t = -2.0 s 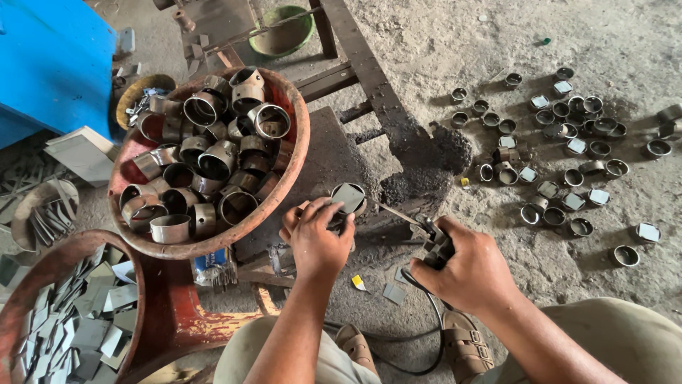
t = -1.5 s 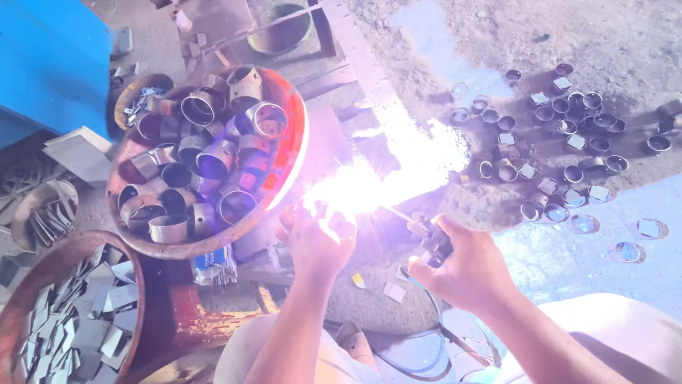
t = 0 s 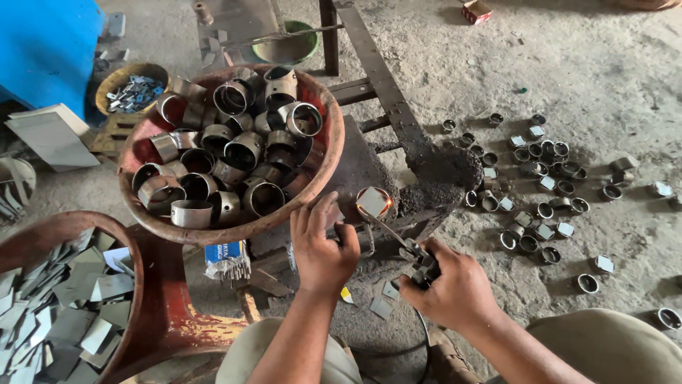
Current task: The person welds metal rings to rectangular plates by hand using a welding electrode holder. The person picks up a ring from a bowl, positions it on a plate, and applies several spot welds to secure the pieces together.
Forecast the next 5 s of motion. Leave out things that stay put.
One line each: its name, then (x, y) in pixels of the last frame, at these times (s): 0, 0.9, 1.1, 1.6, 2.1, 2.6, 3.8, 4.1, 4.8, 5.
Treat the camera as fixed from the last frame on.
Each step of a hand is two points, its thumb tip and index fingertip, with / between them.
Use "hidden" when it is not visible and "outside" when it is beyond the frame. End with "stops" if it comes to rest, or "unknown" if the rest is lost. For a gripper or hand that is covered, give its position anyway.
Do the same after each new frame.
welding electrode holder: (423, 267) (420, 266) (422, 264) (547, 219) (552, 216) (593, 220) (549, 212) (541, 213) (534, 212) (534, 210)
metal ring: (373, 205) hidden hidden (376, 205) (378, 212) (532, 179) hidden hidden hidden hidden
square metal plate: (372, 202) hidden hidden (376, 202) (381, 211) (542, 176) hidden hidden hidden hidden
metal ring: (280, 82) (280, 82) (280, 82) (280, 82) (280, 82) (280, 82) (276, 103) (284, 173) (393, 203) (387, 197)
left hand: (338, 223)/(333, 193) (341, 222)/(329, 197) (341, 221)/(328, 192) (380, 224)/(369, 168) (378, 226)/(383, 182) (488, 217)/(495, 173) (267, 127)/(278, 108) (271, 182)/(284, 163) (388, 220)/(378, 201) (376, 205)/(375, 194)
right hand: (406, 279)/(417, 243) (399, 279)/(412, 252) (405, 275)/(417, 248) (603, 179)/(563, 186) (555, 187)/(565, 187) (590, 194)/(598, 190) (546, 193)/(553, 196) (533, 197)/(546, 193) (527, 189)/(542, 188) (525, 188)/(540, 187)

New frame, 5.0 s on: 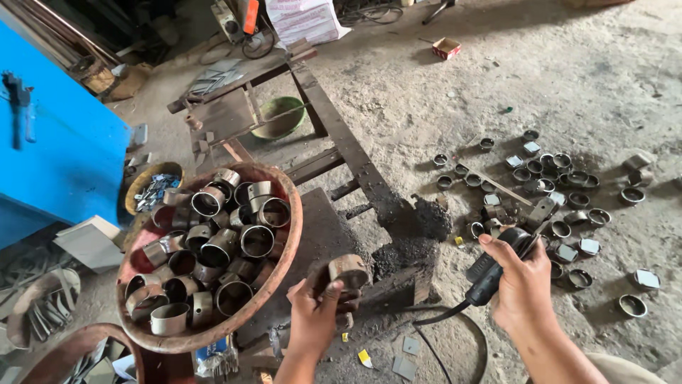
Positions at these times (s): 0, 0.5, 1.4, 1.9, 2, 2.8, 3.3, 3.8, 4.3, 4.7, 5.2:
welding electrode holder: (503, 261) (498, 261) (491, 264) (467, 265) (460, 268) (424, 304) (420, 302) (426, 287) (421, 302) (397, 327) (393, 328)
metal ring: (347, 272) (349, 268) (347, 268) (345, 268) (344, 269) (341, 266) (340, 265) (337, 263) (339, 267) (328, 271) (328, 271)
square metal plate: hidden hidden (300, 298) (341, 268) (341, 265) (339, 264) (337, 263) (335, 261) (337, 264) (327, 268) (327, 268)
left hand: (339, 281)/(342, 266) (349, 289)/(341, 273) (308, 304)/(297, 276) (346, 287)/(330, 266) (348, 282)/(332, 262) (346, 287)/(324, 262) (341, 279)/(333, 269) (345, 284)/(332, 270) (341, 291)/(331, 272) (299, 292)/(295, 269) (303, 292)/(292, 282)
right hand: (486, 240)/(505, 234) (480, 242)/(499, 233) (470, 248)/(490, 236) (441, 274)/(466, 250) (431, 287)/(456, 256) (399, 329)/(425, 303) (394, 326)/(417, 290) (401, 311)/(426, 282) (392, 326)/(419, 304) (375, 352)/(396, 312) (369, 358)/(386, 306)

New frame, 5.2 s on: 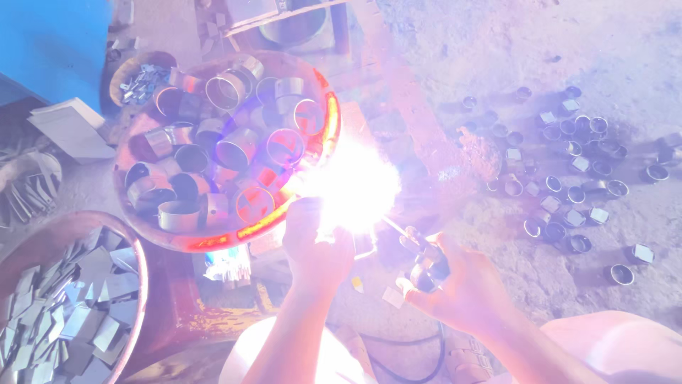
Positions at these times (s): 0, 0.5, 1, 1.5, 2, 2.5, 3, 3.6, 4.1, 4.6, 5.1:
welding electrode holder: (428, 266) (427, 266) (461, 243) (457, 245) (467, 238) (521, 229) (555, 237) (559, 227) (551, 222) (570, 220) (567, 221)
metal ring: (373, 198) (373, 198) (373, 198) (373, 198) (373, 198) (388, 201) (446, 223) hidden hidden hidden hidden
square metal plate: (374, 194) (374, 194) (374, 194) (374, 194) (374, 194) (387, 199) (443, 225) hidden hidden hidden hidden
metal ring: (224, 91) (224, 91) (224, 91) (224, 91) (224, 91) (224, 91) (224, 91) (246, 97) (247, 88) (270, 132) (395, 195)
left hand: (340, 217)/(332, 205) (331, 215)/(329, 196) (334, 212)/(334, 193) (332, 213)/(333, 196) (356, 217)/(339, 180) (377, 216)/(372, 157) (446, 238)/(449, 190) (267, 95)/(260, 98) (266, 102)/(262, 96) (292, 153)/(265, 156) (391, 213)/(375, 206)
right hand: (400, 290)/(422, 243) (403, 288)/(429, 246) (432, 265)/(461, 247) (428, 267)/(457, 249) (439, 261)/(464, 226) (479, 240)/(512, 220) (523, 213)/(551, 207) (528, 206)/(554, 203) (526, 204)/(551, 202) (537, 212)/(564, 205) (532, 218)/(557, 208)

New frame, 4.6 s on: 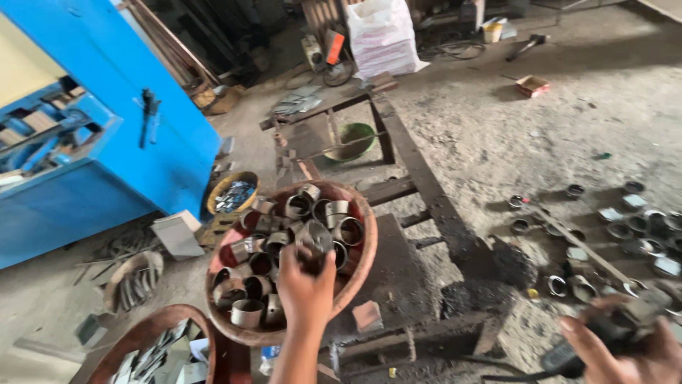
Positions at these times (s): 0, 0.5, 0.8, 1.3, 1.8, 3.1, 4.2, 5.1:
welding electrode holder: (607, 333) (596, 337) (594, 334) (591, 329) (593, 329) (569, 332) (512, 341) (503, 341)
metal ring: (313, 241) (424, 294) (424, 289) (422, 286) (418, 287) (419, 287) (418, 283) hidden
square metal plate: (367, 315) (367, 315) (367, 315) (367, 315) (380, 313) (417, 281) (416, 281) hidden
left hand: (331, 254)/(310, 256) (423, 309)/(407, 302) (410, 304)/(402, 291) (422, 309)/(419, 306) (389, 317)/(382, 293) (421, 301)/(404, 288) (423, 303)/(408, 288) (422, 305)/(412, 291)
right hand: (570, 321)/(599, 315) (557, 330)/(583, 321) (553, 327)/(582, 316) (549, 325)/(578, 311) (552, 325)/(579, 315) (531, 336)/(558, 319) (486, 362)/(516, 351) (478, 359)/(500, 331)

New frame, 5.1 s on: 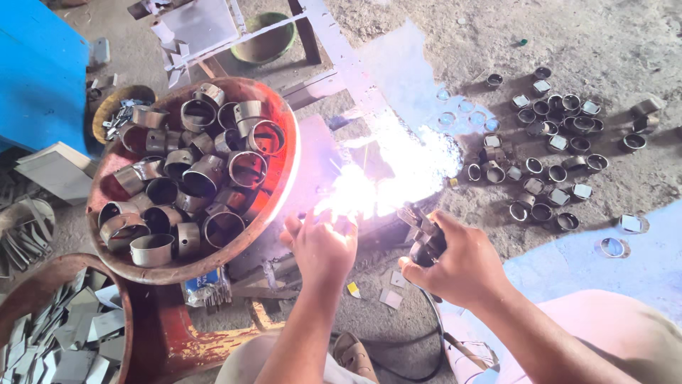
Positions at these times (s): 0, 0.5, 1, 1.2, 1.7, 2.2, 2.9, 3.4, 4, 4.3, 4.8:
welding electrode holder: (426, 241) (428, 238) (420, 245) (408, 255) (398, 260) (396, 259) (441, 222) (494, 215) (519, 218) (505, 213) (509, 203)
metal ring: hidden hidden (349, 199) (345, 201) (345, 201) (345, 203) (344, 205) (370, 212) hidden hidden hidden
square metal plate: hidden hidden (348, 195) (344, 198) (344, 198) (344, 199) (344, 200) (371, 210) hidden hidden hidden
metal ring: (124, 231) (124, 231) (124, 231) (124, 231) (124, 231) (124, 231) (124, 231) (124, 231) (124, 231) (123, 227) (204, 225)
left hand: (351, 222)/(340, 210) (353, 215)/(337, 203) (340, 223)/(335, 200) (313, 226)/(311, 199) (303, 227)/(300, 206) (303, 229)/(290, 210) (350, 225)/(325, 178) (375, 233)/(374, 183) (272, 184)/(256, 165) (144, 239)/(124, 219) (208, 253)/(190, 232)
right hand: (403, 262)/(424, 233) (406, 263)/(426, 222) (394, 263)/(417, 243) (386, 274)/(409, 251) (375, 282)/(392, 254) (374, 284)/(394, 245) (409, 241)/(438, 220) (455, 222)/(483, 203) (493, 198)/(504, 196) (496, 196)/(502, 202) (482, 202)/(504, 194)

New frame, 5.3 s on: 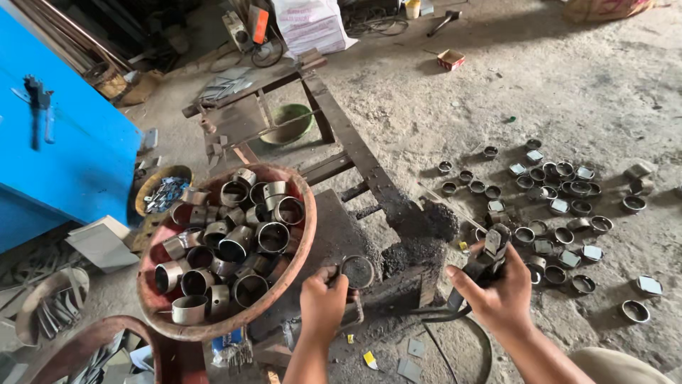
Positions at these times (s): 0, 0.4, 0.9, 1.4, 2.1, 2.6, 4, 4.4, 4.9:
welding electrode holder: (483, 261) (476, 266) (472, 264) (464, 265) (443, 283) (435, 299) (429, 297) (426, 295) (403, 313)
square metal plate: (315, 288) (321, 285) (321, 281) (328, 269) (358, 260) (357, 260) hidden (355, 259) (350, 260)
left hand: (345, 276)/(347, 270) (334, 283)/(322, 269) (318, 298)/(308, 279) (329, 287)/(314, 274) (364, 282)/(340, 269) (363, 282)/(348, 268) (360, 280)/(342, 264) (348, 284)/(341, 256) (316, 285)/(311, 259)
right hand: (452, 269)/(474, 257) (448, 272)/(470, 255) (443, 275)/(465, 256) (435, 280)/(458, 259) (415, 303)/(444, 291) (411, 318)/(434, 286) (408, 317)/(423, 285) (404, 317)/(427, 302) (376, 337)/(391, 299)

